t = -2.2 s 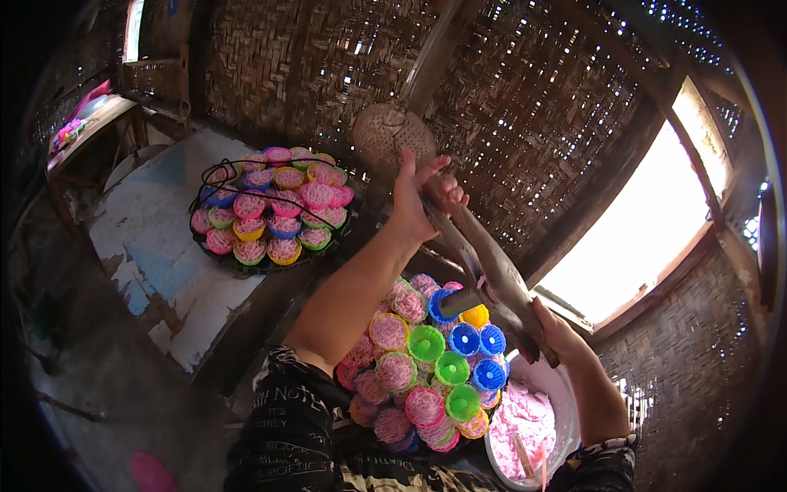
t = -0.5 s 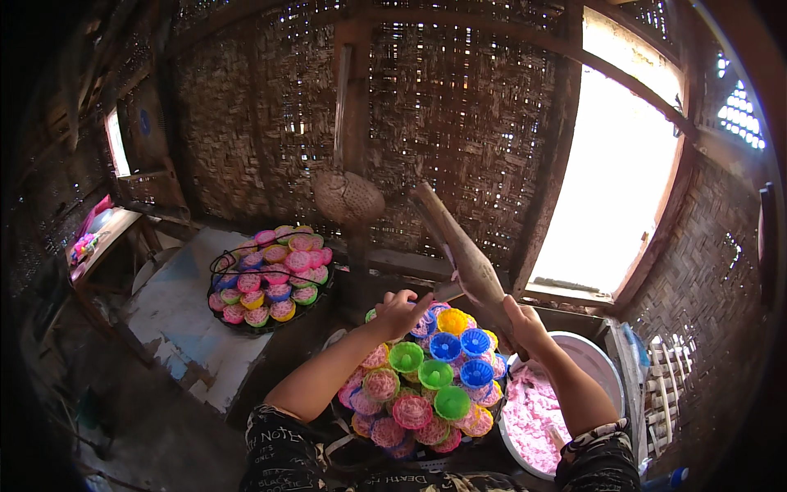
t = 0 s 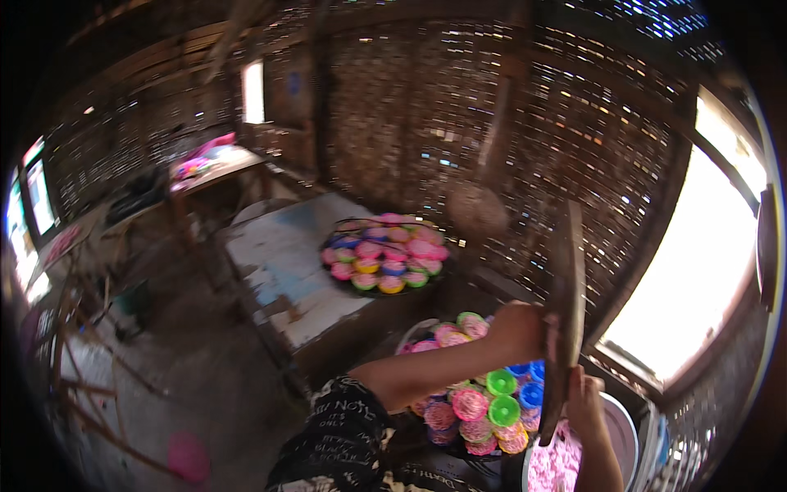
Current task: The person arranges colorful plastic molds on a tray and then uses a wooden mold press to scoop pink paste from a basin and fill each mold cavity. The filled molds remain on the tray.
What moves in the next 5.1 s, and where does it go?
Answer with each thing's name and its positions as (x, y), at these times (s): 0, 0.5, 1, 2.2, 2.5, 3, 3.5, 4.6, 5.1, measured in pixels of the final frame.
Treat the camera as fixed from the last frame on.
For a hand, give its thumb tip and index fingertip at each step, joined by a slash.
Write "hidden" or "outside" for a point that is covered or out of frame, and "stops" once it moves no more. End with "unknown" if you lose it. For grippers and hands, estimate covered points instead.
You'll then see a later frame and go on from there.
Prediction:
wooden press half with metal barrel: (552, 335) (571, 435) (520, 426) (476, 382) (486, 391) (515, 405) (583, 414) (581, 410) (585, 425)
wooden press half with plunger: (567, 322) (605, 433) (670, 461) (531, 450) (538, 450) (546, 463) (563, 469) (561, 463) (568, 471)
metal spatula with wooden handle: outside outside outside (607, 482) (589, 483) (583, 483) (626, 446) (673, 449) (659, 448)
left hand: (547, 348)/(542, 329) (528, 455)/(547, 443) (527, 437)/(550, 412) (490, 421)/(494, 395) (496, 432)/(509, 404) (512, 450)/(536, 425) (572, 431)/(576, 412) (573, 426)/(572, 410) (574, 446)/(577, 424)
right hand: (575, 363)/(566, 375) (574, 454)/(593, 396) unknown

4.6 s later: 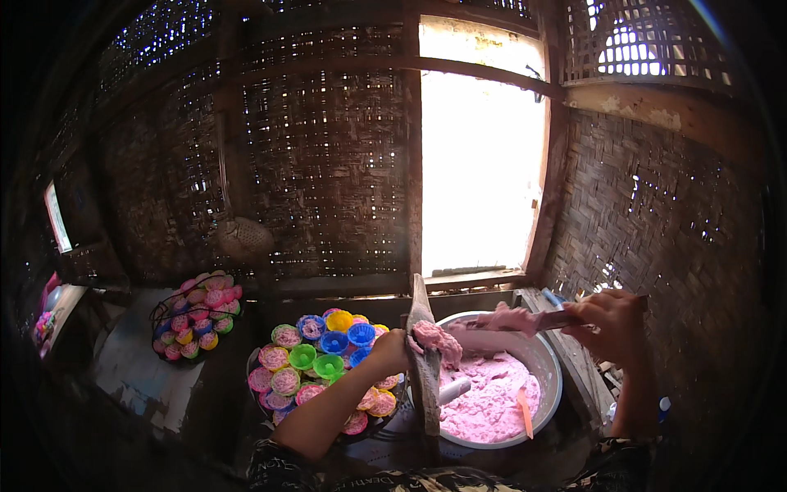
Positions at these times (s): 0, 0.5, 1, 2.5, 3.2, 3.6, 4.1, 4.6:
wooden press half with metal barrel: (424, 344) (437, 354) (437, 346) (440, 335) (374, 310) (326, 304) (308, 298) (391, 355)
wooden press half with plunger: (448, 394) (459, 397) (457, 397) (465, 385) (430, 376) (397, 389) (401, 369) (427, 316)
metal spatula with wooden handle: (536, 321) (519, 329) (497, 340) (489, 364) (517, 355) (470, 369) (476, 396) (466, 370)
left hand: (426, 361)/(418, 349) (441, 376)/(431, 357) (433, 364)/(423, 352) (443, 345)/(434, 342) (393, 343)/(396, 329) (348, 340)/(357, 321) (342, 323)/(345, 310) (386, 326)/(391, 314)
right hand: (559, 330)/(566, 312) (544, 330)/(552, 326) (508, 348)/(506, 333) (499, 384)/(508, 373) (518, 381)/(524, 371) (485, 385)/(491, 370) (487, 408)/(494, 395) (471, 390)/(478, 380)

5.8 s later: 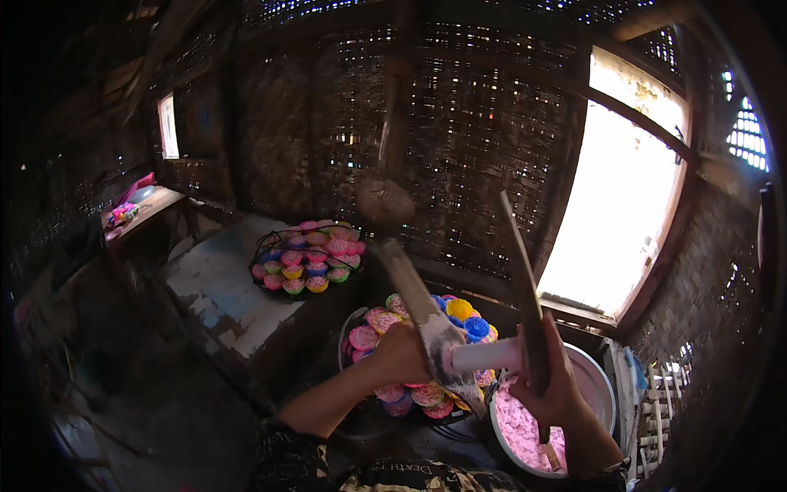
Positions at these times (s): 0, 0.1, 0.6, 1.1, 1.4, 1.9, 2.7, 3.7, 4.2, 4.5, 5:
wooden press half with metal barrel: (443, 354) (452, 355) (463, 347) (491, 335) (465, 276) (441, 278) (436, 277) (441, 309) (438, 302) (423, 301) (430, 307)
wooden press half with plunger: (532, 351) (509, 353) (503, 339) (548, 294) (497, 258) (467, 263) (457, 263) (465, 293) (454, 287) (440, 291) (444, 298)
left hand: (453, 375)/(457, 343) (458, 378)/(460, 349) (468, 364)/(474, 336) (476, 210)/(510, 157) (413, 187)/(433, 182) (375, 205)/(393, 206) (374, 204)/(390, 211) (359, 224)/(385, 216) (356, 227)/(380, 227) (350, 224)/(373, 226) (356, 223)/(382, 225)
right hand: (516, 387)/(544, 315) (499, 407)/(519, 353) (506, 401)/(504, 344) (561, 351)/(500, 344) (540, 293)/(501, 305) (509, 300)/(492, 303) (491, 298)/(485, 309) (507, 309)/(499, 334) (492, 300)/(498, 327) (479, 305)/(489, 333) (483, 318)/(489, 343)

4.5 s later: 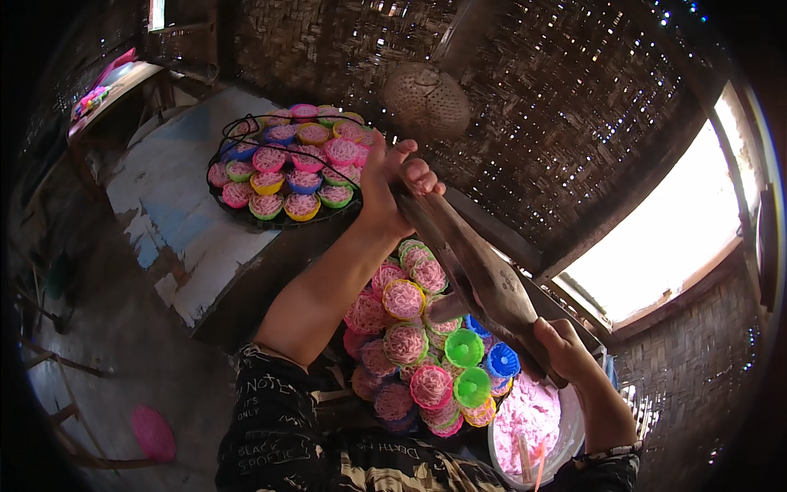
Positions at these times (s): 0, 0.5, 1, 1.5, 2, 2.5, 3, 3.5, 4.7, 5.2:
wooden press half with metal barrel: (467, 295) (475, 307) (520, 286) (558, 415) (521, 394) (555, 424) (502, 439) (479, 425) (546, 383) (548, 399)
wooden press half with plunger: (497, 288) (499, 300) (553, 285) (601, 416) (618, 479) (599, 443) (537, 463) (523, 456) (530, 439) (536, 435)
metal spatula with wooden handle: (523, 455) (523, 455) (523, 455) (523, 455) (523, 455) (523, 455) (541, 434) (553, 416) (577, 438) (632, 450)
left hand: (374, 133)/(412, 147) (386, 135)/(430, 151) (495, 274)/(516, 224) (523, 412)/(531, 397) (508, 415)/(518, 391) (568, 440)/(564, 411) (516, 474)/(504, 423) (492, 463)/(493, 416) (535, 408)/(549, 393) (535, 416)/(543, 392)
right hand: (537, 320)/(531, 353) (535, 337)/(525, 362) (556, 375)/(526, 362) (576, 433)/(600, 416) (653, 465)/(677, 440) (545, 434)/(555, 421) (538, 448)/(535, 442) (555, 423)/(553, 423) (570, 455)/(562, 446) (625, 446)/(637, 432)

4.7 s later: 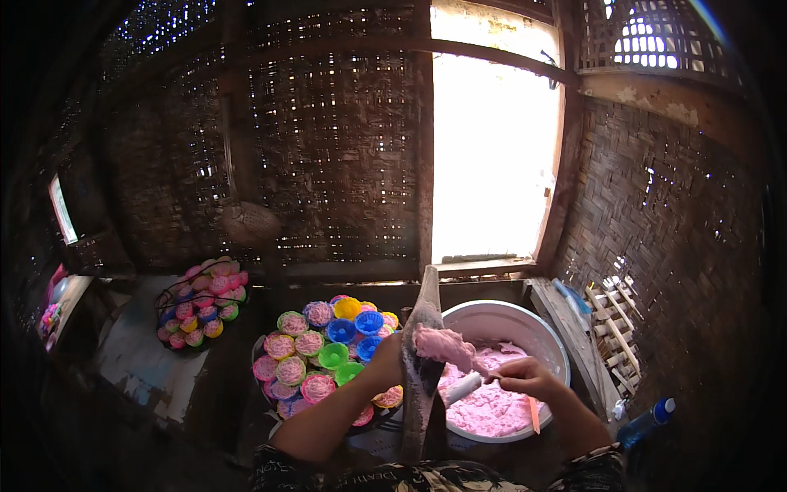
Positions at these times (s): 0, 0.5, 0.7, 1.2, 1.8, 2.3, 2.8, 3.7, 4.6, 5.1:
wooden press half with metal barrel: (423, 344) (438, 355) (430, 352) (423, 341) (429, 350) (428, 324) (414, 318) (328, 338) (361, 379) (351, 325)
wooden press half with plunger: (453, 394) (457, 387) (449, 392) (446, 382) (449, 394) (452, 389) (437, 385) (424, 397) (410, 356) (376, 302)
metal spatula with wooden handle: (476, 367) (501, 339) (488, 359) (515, 334) (478, 358) (479, 364) (483, 361) (515, 412) stops
left hand: (430, 368)/(435, 350) (435, 374)/(431, 353) (429, 370)/(424, 352) (428, 365)/(426, 343) (428, 373)/(425, 350) (426, 343)/(428, 332) (423, 338)/(422, 325) (372, 361)/(371, 321) (367, 390)/(360, 370) (352, 343)/(348, 320)
right hand: (499, 383)/(489, 381) (515, 340)/(520, 320) (485, 364)/(487, 352) (550, 337)/(559, 330) (500, 361)/(502, 353) (498, 379)/(501, 368) (500, 373)/(507, 362) (492, 370)/(425, 390) (401, 405)/(404, 318) (394, 354)/(375, 313)

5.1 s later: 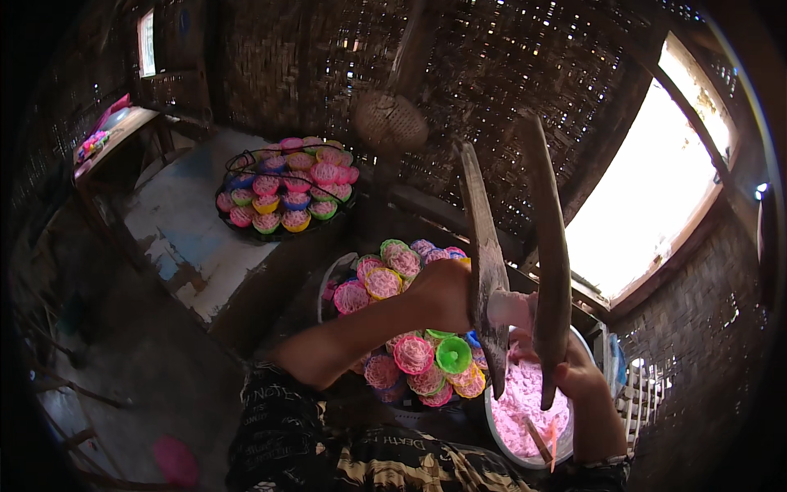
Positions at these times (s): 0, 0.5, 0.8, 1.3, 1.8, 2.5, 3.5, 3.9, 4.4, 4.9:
wooden press half with metal barrel: (489, 304) (499, 325) (481, 298) (457, 286) (451, 297) (464, 278) (487, 277) (479, 282) (476, 292) (467, 286)
wooden press half with plunger: (553, 307) (566, 292) (523, 273) (490, 266) (480, 279) (503, 271) (509, 269) (497, 274) (492, 287) (484, 282)
left hand: (483, 324)/(486, 296) (466, 188)/(499, 123) (402, 166)/(434, 166) (373, 170)/(400, 173) (369, 178)/(395, 190) (374, 129)/(425, 132) (418, 155)/(448, 166) (411, 149)/(441, 165) (416, 154)/(439, 177) (439, 196)/(460, 223)
right hand: (561, 378)/(531, 310) (617, 326)/(526, 345) (575, 310)/(520, 328) (539, 309)/(517, 315) (525, 326)/(515, 341) (556, 315)/(517, 354) (542, 299)/(532, 326) (531, 308)/(521, 329) (520, 321)/(507, 339) (511, 322)/(495, 333)

